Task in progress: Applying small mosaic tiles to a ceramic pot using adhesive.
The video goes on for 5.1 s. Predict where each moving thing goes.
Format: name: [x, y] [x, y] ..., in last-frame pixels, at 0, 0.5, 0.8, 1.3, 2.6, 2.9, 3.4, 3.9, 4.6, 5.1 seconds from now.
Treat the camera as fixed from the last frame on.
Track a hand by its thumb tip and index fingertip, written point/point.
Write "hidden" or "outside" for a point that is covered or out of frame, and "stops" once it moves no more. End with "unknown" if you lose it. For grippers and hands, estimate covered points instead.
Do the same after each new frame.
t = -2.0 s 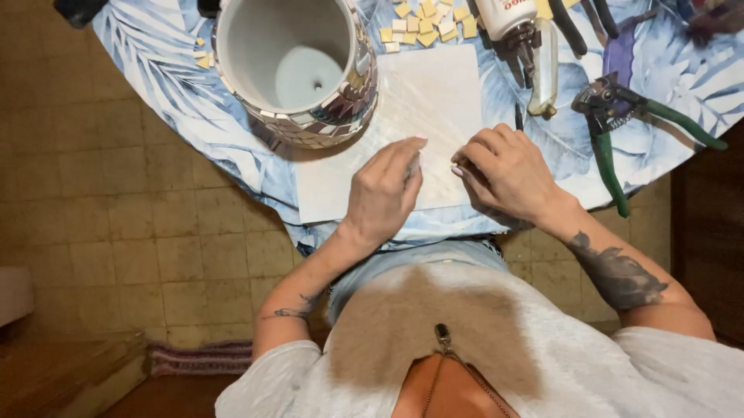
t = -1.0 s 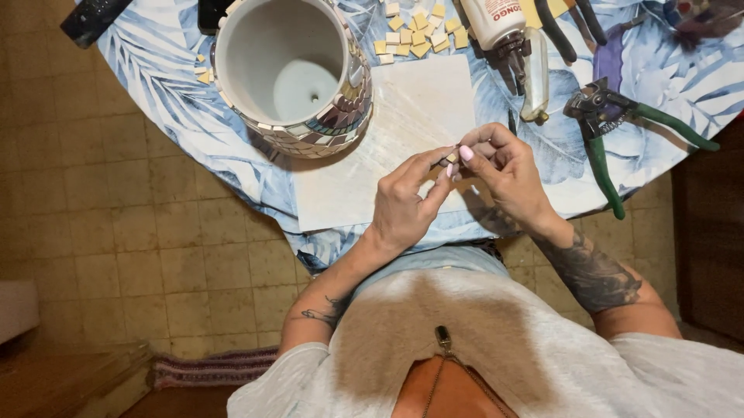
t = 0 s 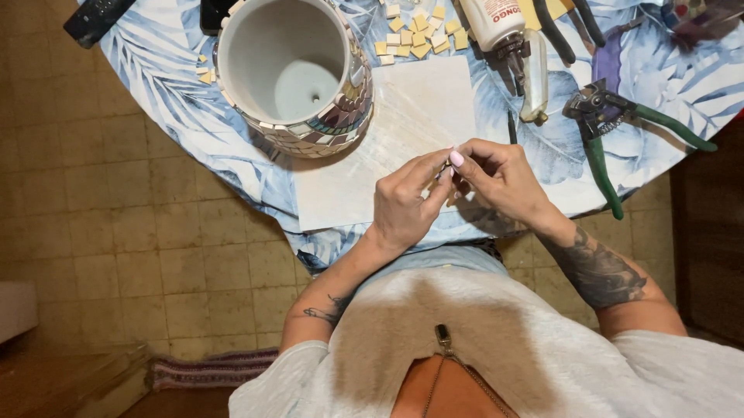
left hand: [450, 168]/[453, 149] [451, 192]/[445, 166] [446, 206]/[438, 170] [449, 218]/[434, 171] [450, 220]/[436, 171] [453, 191]/[445, 151] [453, 167]/[457, 136] [442, 202]/[443, 168] [446, 211]/[440, 170] [445, 171]/[447, 136]
right hand: [449, 156]/[445, 170] [462, 159]/[464, 161] [464, 159]/[469, 162] [388, 90]/[401, 93] [416, 116]/[426, 119] [471, 165]/[475, 170] [459, 140]/[453, 160] [441, 125]/[448, 127] [413, 104]/[421, 107] [476, 150]/[477, 163]

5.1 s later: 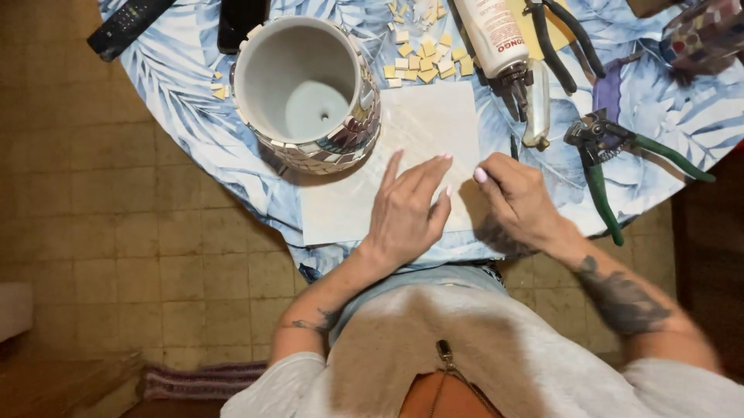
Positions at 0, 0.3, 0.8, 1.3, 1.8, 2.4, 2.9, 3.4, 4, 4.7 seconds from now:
left hand: [449, 193]/[451, 159] [458, 177]/[474, 150] [462, 175]/[467, 159] [458, 181]/[450, 154] [450, 217]/[449, 184] [462, 234]/[448, 184] [461, 236]/[448, 184] [461, 227]/[449, 184] [464, 181]/[469, 157] [464, 183]/[471, 164]
right hand: [480, 173]/[480, 185] [475, 160]/[467, 175] [477, 156]/[471, 183] [463, 160]/[465, 183] [444, 164]/[455, 165] [454, 159]/[466, 161] [471, 171]/[481, 174] [489, 180]/[496, 181] [479, 158]/[475, 186] [471, 179]/[469, 192]

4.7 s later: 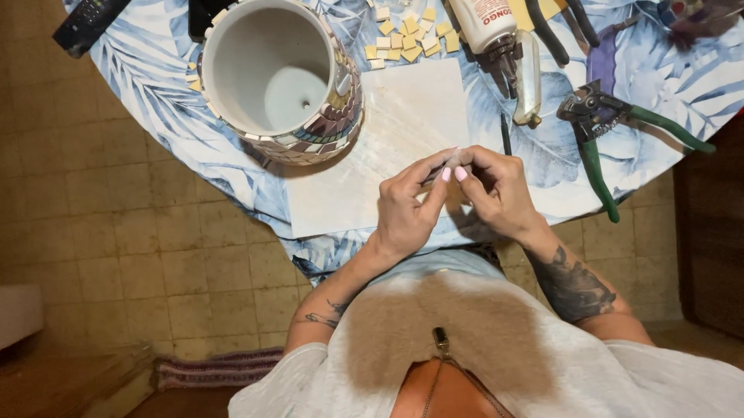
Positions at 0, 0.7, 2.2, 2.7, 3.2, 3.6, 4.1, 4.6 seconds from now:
white glue bottle with red lettering: [482, 17] [482, 17] hidden [576, 45] [617, 72] [611, 75] [614, 75] [617, 76]
left hand: [447, 171]/[454, 151] [428, 174]/[428, 147] [454, 173]/[450, 164] [452, 165]/[443, 158] [452, 165]/[444, 165] [455, 166]/[447, 167] [459, 168]/[450, 166] [462, 170]/[451, 169]
right hand: [456, 167]/[454, 180] [451, 184]/[456, 178] unknown

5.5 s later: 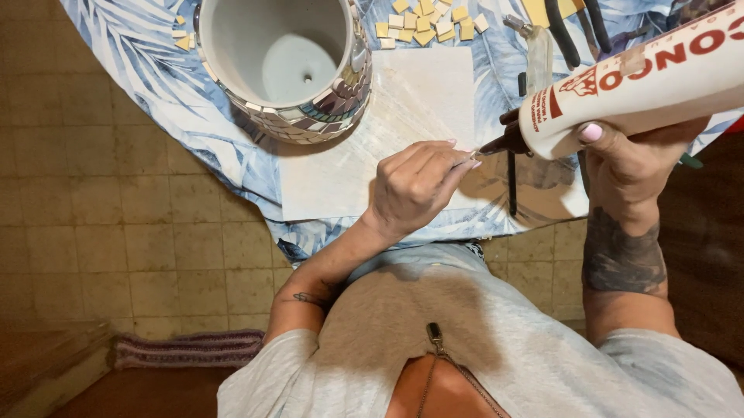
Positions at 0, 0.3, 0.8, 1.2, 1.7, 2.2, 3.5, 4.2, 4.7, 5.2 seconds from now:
mosaic ceramic pot: [284, 62] [284, 62] [284, 62] [284, 62] [284, 62] [284, 62] [284, 62] [284, 62] [296, 23] [380, 68]
white glue bottle with red lettering: [637, 81] [640, 87] [536, 16] [527, 4] outside stops
small yellow mosaic tile: [475, 154] [476, 156] [474, 156] [475, 166] [455, 142] [468, 149] [489, 139] [500, 129] [511, 123] [516, 182]
left hand: [476, 161]/[464, 159] [475, 162]/[465, 160] [477, 164]/[466, 161] [464, 164]/[467, 162] [442, 143]/[460, 142] [457, 153]/[472, 150] [439, 168]/[423, 170] [372, 124]/[331, 69] [326, 10]/[277, 66] outside/[327, 7]
right hand: [582, 125]/[682, 74] [583, 126]/[689, 74] [525, 9]/outside unknown

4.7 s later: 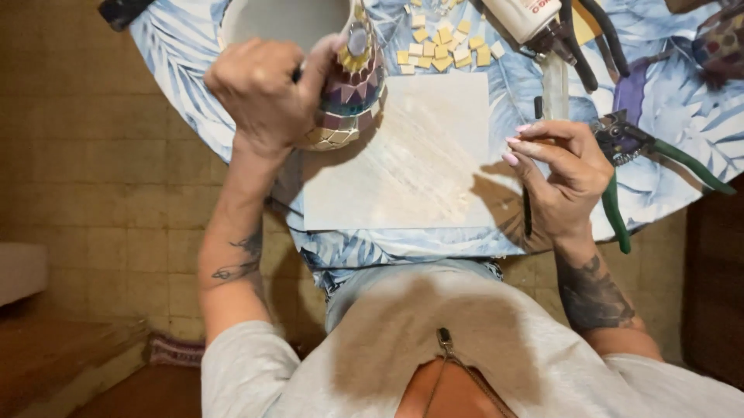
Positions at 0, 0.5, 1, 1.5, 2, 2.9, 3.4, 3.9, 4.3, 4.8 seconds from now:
mosaic ceramic pot: [314, 60] [389, 95] [428, 129] [417, 113] [407, 106] [410, 109] stops
small yellow mosaic tile: [511, 146] [513, 202] [488, 225] [462, 196] [438, 178] stops
left hand: [340, 50]/[299, 95] [345, 20]/[344, 45] [460, 37]/[382, 86] [438, 11]/[379, 59] outside/[372, 50] [430, 7]/[378, 66] stops
right hand: [507, 150]/[515, 144] [507, 205]/[519, 199] [485, 228]/[494, 221] [456, 196]/[467, 194] [440, 176]/[447, 176] [436, 178]/[461, 175] [437, 180]/[455, 174] [435, 180]/[464, 171] [435, 181]/[461, 180] [446, 180]/[460, 177]

